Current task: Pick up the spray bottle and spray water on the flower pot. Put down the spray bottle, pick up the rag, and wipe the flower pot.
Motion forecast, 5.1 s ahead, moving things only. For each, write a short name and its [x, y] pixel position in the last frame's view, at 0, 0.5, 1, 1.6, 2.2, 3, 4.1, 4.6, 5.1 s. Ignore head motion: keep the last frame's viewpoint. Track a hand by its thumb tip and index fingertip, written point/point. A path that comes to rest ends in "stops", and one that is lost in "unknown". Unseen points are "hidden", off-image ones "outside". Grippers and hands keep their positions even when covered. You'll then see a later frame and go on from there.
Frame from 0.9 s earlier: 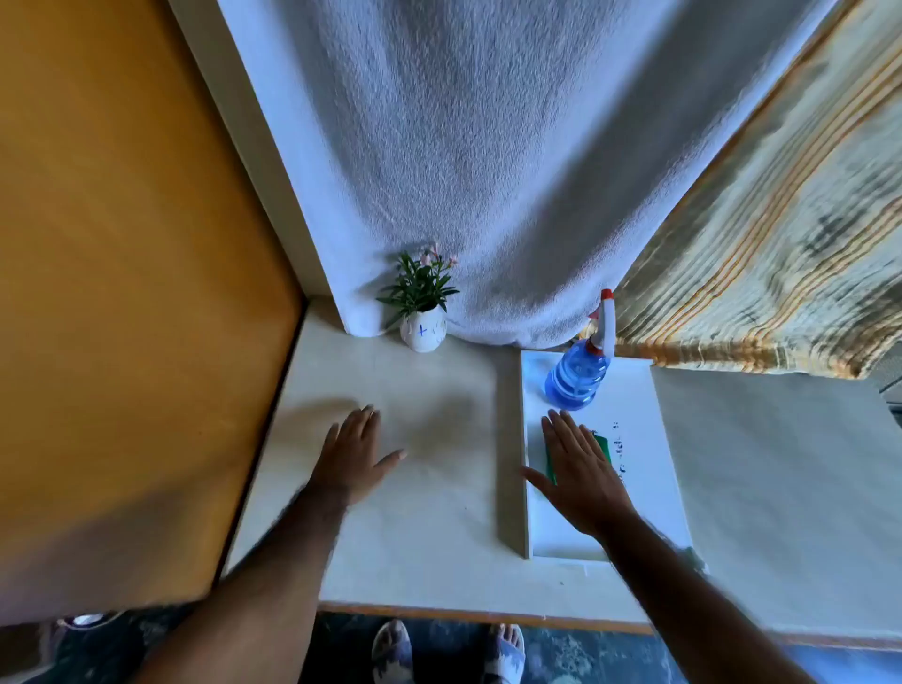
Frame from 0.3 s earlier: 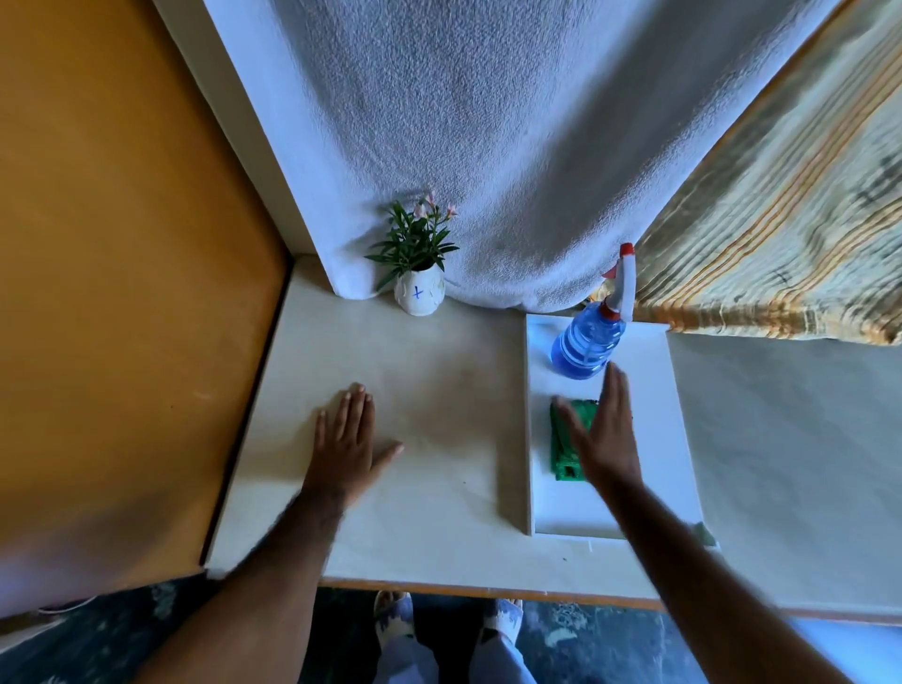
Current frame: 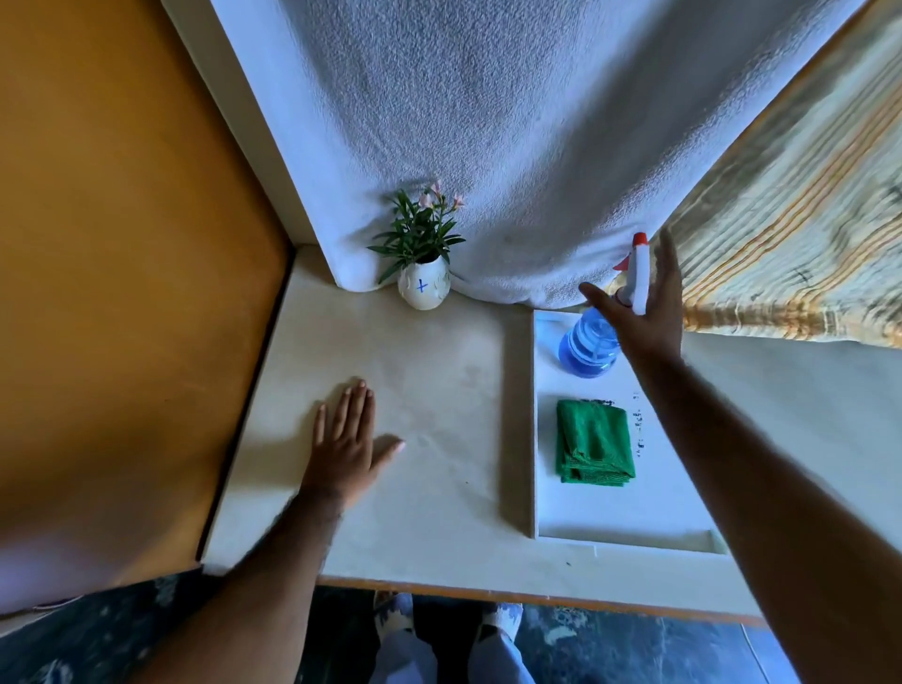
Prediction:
blue spray bottle: [596, 333] [562, 324] [472, 362] [467, 388] [467, 390] [601, 316] [605, 327] stops
folded green rag: [593, 441] [593, 441] [593, 441] [593, 441] [593, 441] [593, 441] [591, 428] [466, 375] [411, 305]
right hand: [585, 293]/[655, 246] [563, 255]/[561, 224] [450, 301]/[452, 295] [428, 327]/[436, 329] [430, 326]/[440, 340] [609, 280]/[611, 262] [587, 458]/[576, 418] [486, 387]/[464, 365] [425, 319]/[404, 300]

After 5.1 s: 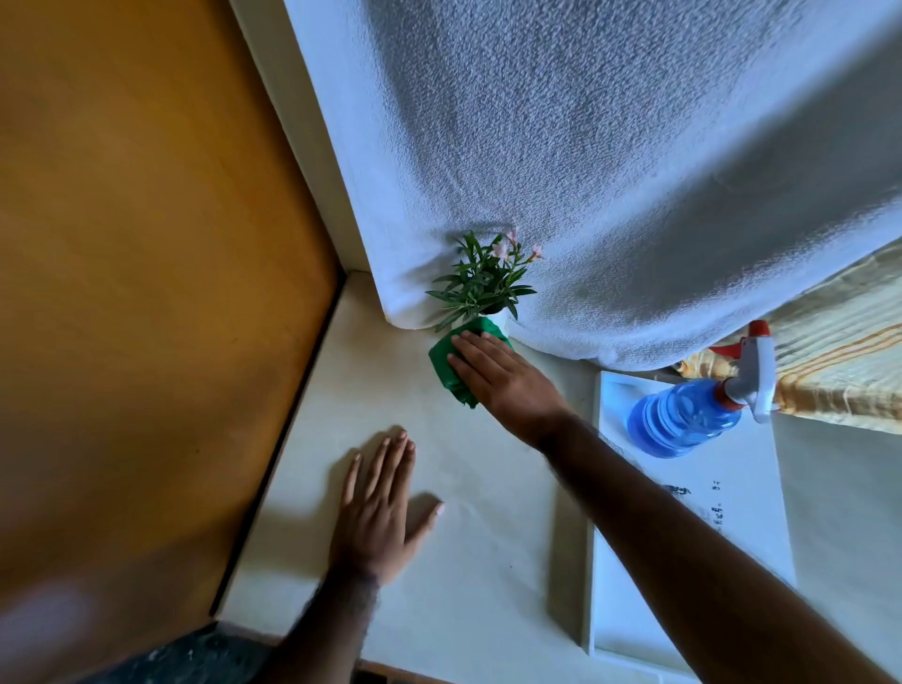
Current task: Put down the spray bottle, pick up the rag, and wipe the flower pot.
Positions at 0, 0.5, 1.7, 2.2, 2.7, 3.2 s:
folded green rag: [468, 360] [459, 364] [468, 359] [482, 380] [663, 507] [668, 534]
right hand: [481, 374]/[461, 352] [470, 375]/[450, 361] [489, 367]/[468, 359] [516, 395]/[486, 369] [698, 560]/[675, 493] [619, 576]/[664, 512]

